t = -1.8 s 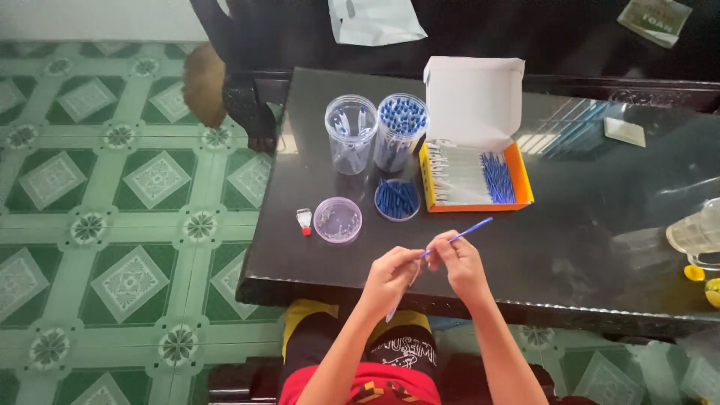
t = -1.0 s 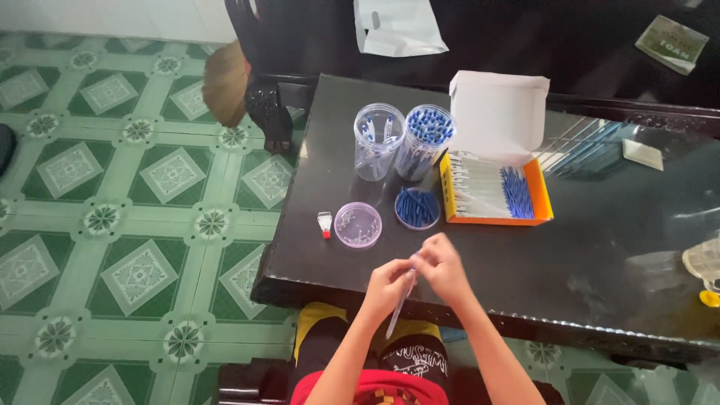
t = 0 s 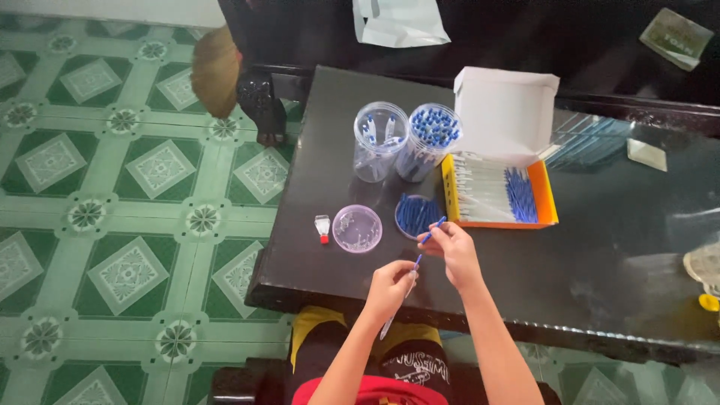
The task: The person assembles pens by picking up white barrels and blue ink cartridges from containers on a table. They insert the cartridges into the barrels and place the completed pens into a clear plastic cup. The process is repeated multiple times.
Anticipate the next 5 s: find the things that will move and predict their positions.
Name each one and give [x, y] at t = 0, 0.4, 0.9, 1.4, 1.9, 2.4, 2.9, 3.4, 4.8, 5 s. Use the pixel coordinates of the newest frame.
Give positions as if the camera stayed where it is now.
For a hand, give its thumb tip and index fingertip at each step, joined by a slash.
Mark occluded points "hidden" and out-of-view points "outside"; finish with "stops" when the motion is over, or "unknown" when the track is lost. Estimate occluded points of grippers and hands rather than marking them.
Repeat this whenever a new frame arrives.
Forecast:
white pen barrel: [396, 307] [400, 320] [415, 292] [419, 296] [420, 301] [426, 306] [429, 302] [411, 312] [429, 339] [427, 341]
blue ink cartridge: [417, 262] [425, 276] [440, 276] hidden hidden hidden hidden hidden hidden hidden
dark blue pen insert: [433, 230] [443, 248] [465, 270] [451, 285] [454, 293] [459, 298] hidden hidden hidden hidden
left hand: [414, 274]/[418, 266] [424, 283]/[429, 274] [431, 286]/[437, 279] [431, 294]/[440, 287] [431, 300]/[441, 294] [438, 302]/[448, 301] [440, 300]/[439, 268] [419, 276]/[424, 257] [416, 306]/[402, 320] [414, 305]/[402, 323]
right hand: [432, 228]/[430, 227] [445, 243]/[440, 240] [473, 269]/[458, 263] [469, 281]/[456, 280] [471, 288]/[461, 290] [477, 291]/[469, 296] [438, 287]/[418, 262] [438, 308]/[425, 298] [449, 377]/[438, 386] [448, 378]/[437, 387]

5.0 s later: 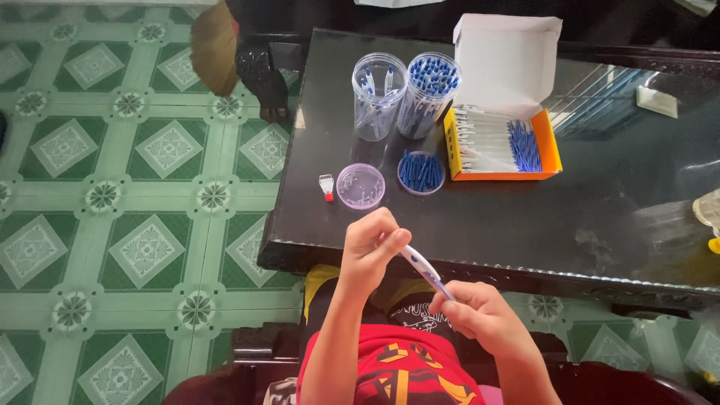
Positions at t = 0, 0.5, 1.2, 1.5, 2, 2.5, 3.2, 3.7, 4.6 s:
white pen barrel: [423, 268] [419, 270] [438, 288] [444, 194] [421, 50] hidden hidden hidden hidden
white pen barrel: hidden hidden hidden hidden hidden hidden [470, 176] [375, 241] [342, 231]
left hand: [407, 230]/[397, 249] [403, 229]/[388, 252] [426, 232]/[407, 251] [413, 250]/[396, 226] [416, 259]/[403, 219] [408, 263]/[397, 226] [418, 254]/[399, 225] [388, 224]/[392, 224] [342, 223]/[350, 227]
right hand: [444, 304]/[435, 315] [439, 303]/[430, 314] [425, 277]/[414, 251] [440, 168]/[457, 129] [413, 47]/[422, 32] [479, 159]/[484, 142] [469, 176]/[475, 177] [376, 254]/[383, 250] [362, 192]/[365, 189]

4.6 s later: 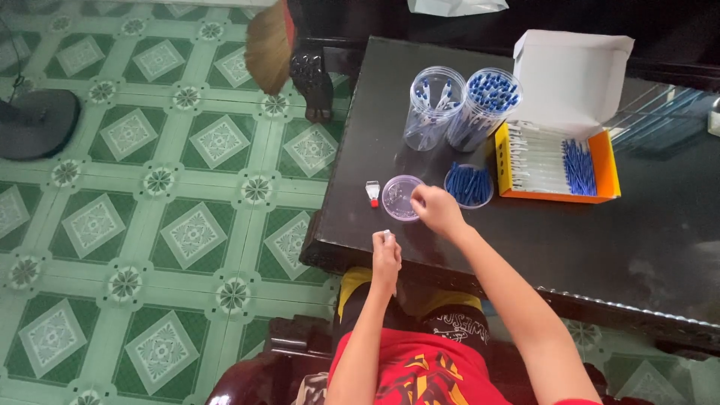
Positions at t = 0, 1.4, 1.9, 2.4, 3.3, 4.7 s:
white pen barrel: [387, 241] [457, 254] [459, 254] [452, 259] [444, 261] [424, 259]
blue ink cartridge: hidden hidden hidden [492, 244] [470, 249] [443, 242]
left hand: [387, 233]/[395, 237] [461, 253]/[462, 244] [464, 253]/[467, 249] [458, 254]/[467, 249] [455, 257]/[464, 254] [435, 250]/[444, 246]
right hand: [409, 203]/[412, 200] [511, 212]/[511, 207] [569, 185]/[571, 193] [495, 259]/[482, 252] [459, 241]/[450, 232] [475, 181]/[483, 164]

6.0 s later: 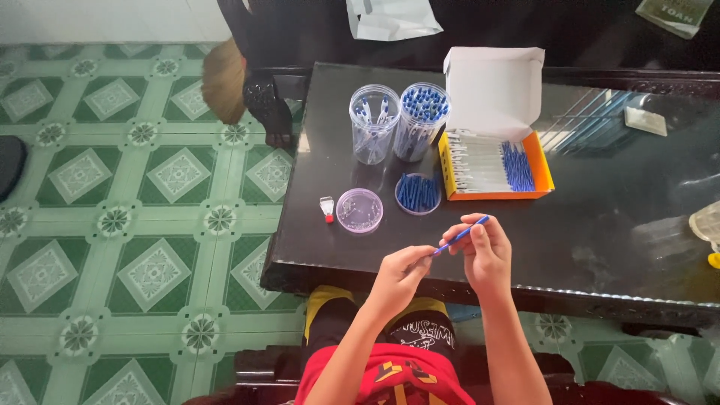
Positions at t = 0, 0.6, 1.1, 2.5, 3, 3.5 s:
white pen barrel: [414, 268] [412, 272] [416, 279] [310, 253] [314, 256] [319, 259]
dark blue pen insert: [465, 233] [450, 246] [432, 258] hidden hidden hidden
left hand: [427, 259]/[438, 254] [427, 261]/[439, 260] [427, 258]/[431, 250] [283, 223]/[282, 217] [293, 226]/[289, 217] [303, 227]/[304, 216]
right hand: [480, 226]/[465, 218] [454, 240]/[442, 238] [433, 256]/[431, 253] unknown

